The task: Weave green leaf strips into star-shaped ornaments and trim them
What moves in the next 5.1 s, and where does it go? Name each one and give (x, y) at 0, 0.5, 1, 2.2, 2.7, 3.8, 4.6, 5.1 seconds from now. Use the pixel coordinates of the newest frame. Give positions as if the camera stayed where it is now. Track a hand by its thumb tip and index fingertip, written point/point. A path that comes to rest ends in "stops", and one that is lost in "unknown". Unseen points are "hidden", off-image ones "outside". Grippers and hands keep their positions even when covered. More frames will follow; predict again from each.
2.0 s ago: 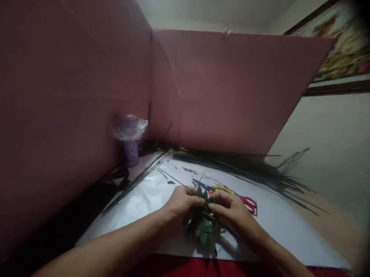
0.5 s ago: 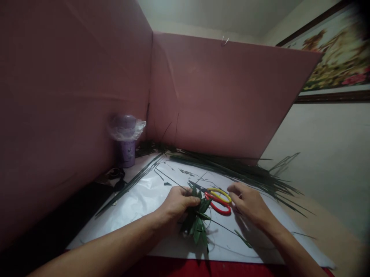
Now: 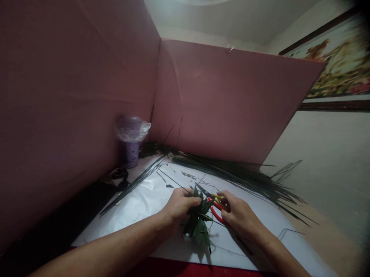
woven green leaf ornament: (199, 217) (197, 208) stops
red and yellow handled scissors: (214, 201) (221, 198) (216, 209) (214, 211) (215, 210) (216, 211) (215, 210) (213, 210)
left hand: (203, 201)/(201, 201) (200, 193)/(198, 195) (200, 189)/(198, 193) (198, 188)/(195, 190) (197, 188)/(193, 192) (199, 193)/(196, 195) (200, 193)/(197, 194) (198, 190)/(196, 191)
right hand: (225, 209)/(216, 200) (221, 209)/(215, 190) (217, 218)/(214, 203) (221, 219)/(215, 210) (215, 216)/(214, 208) (216, 219)/(214, 207) (215, 216)/(214, 208) (210, 214)/(212, 209)

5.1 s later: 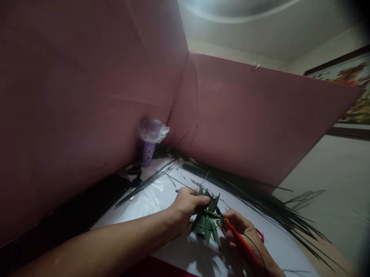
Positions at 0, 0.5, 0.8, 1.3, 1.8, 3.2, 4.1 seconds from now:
woven green leaf ornament: (207, 215) (206, 216) (206, 215) (206, 215) (207, 217) (212, 225) (216, 234)
red and yellow handled scissors: (228, 223) (226, 223) (226, 224) (225, 225) (226, 224) (239, 218) (239, 218)
left hand: (212, 200)/(209, 201) (212, 198)/(209, 200) (212, 199)/(208, 199) (211, 199)/(207, 200) (213, 202)/(210, 202) (214, 211)/(216, 211) (217, 223)/(220, 217)
right hand: (222, 227)/(223, 222) (220, 229)/(223, 223) (219, 230)/(222, 222) (219, 228)/(221, 223) (220, 226)/(218, 222) (230, 213)/(221, 208) (224, 224)/(224, 220)

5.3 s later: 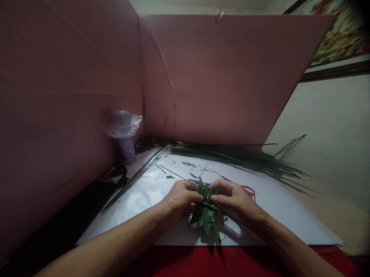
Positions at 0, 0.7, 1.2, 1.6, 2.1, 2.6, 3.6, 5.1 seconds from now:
woven green leaf ornament: (205, 210) (205, 212) (205, 211) (206, 207) (216, 181) (205, 187) stops
left hand: (206, 200)/(204, 196) (207, 203)/(207, 195) (206, 200)/(205, 196) (206, 188)/(202, 189) (208, 185)/(198, 198) (208, 189)/(206, 189) (206, 186)/(203, 186) (206, 186)/(202, 187)
right hand: (211, 198)/(211, 191) (210, 199)/(209, 193) (209, 199)/(209, 196) (210, 194)/(212, 196) (223, 174)/(225, 177) (212, 185)/(212, 182) (211, 184)/(210, 185) (215, 184)/(214, 187)

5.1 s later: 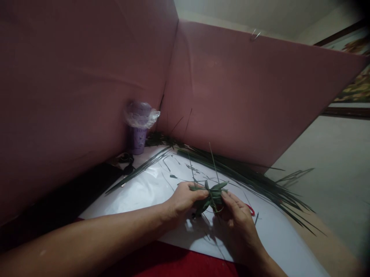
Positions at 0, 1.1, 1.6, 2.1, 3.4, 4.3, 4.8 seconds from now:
left hand: (212, 192)/(206, 192) (213, 201)/(207, 189) (212, 203)/(212, 194) (212, 201)/(213, 196) (210, 200)/(211, 195) (215, 200)/(215, 194) (210, 189)/(209, 191)

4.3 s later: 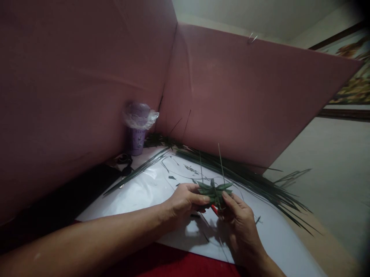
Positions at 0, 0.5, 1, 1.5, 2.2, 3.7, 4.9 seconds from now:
left hand: (213, 201)/(213, 195) (209, 190)/(207, 192) (208, 190)/(207, 191) (208, 189)/(205, 192) (207, 189)/(205, 192) (201, 175)/(204, 191) (204, 180)/(202, 188)
right hand: (223, 191)/(219, 189) (223, 194)/(220, 192) (223, 195)/(220, 197) (223, 195)/(221, 200) (223, 194)/(221, 196) (224, 192)/(225, 199) (215, 195)/(214, 193)

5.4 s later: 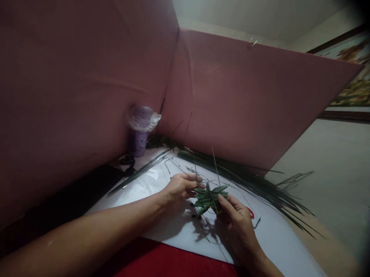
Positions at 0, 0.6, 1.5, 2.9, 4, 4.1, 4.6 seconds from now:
woven green leaf ornament: (209, 198) (210, 198) (216, 195) (207, 192) stops
red and yellow handled scissors: (216, 207) (216, 207) (216, 207) (216, 207) (270, 207) (258, 202) (242, 195)
left hand: (200, 186)/(202, 180) (199, 186)/(201, 180) (204, 191)/(204, 185) (202, 186)/(206, 186) (202, 182)/(205, 184) (202, 182)/(206, 184) (202, 183)/(209, 183)
right hand: (218, 195)/(215, 193) (219, 196)/(217, 192) (223, 193)/(220, 193) (232, 191)/(230, 195) (273, 231)/(258, 203) (269, 225)/(252, 195) (248, 207)/(237, 193)

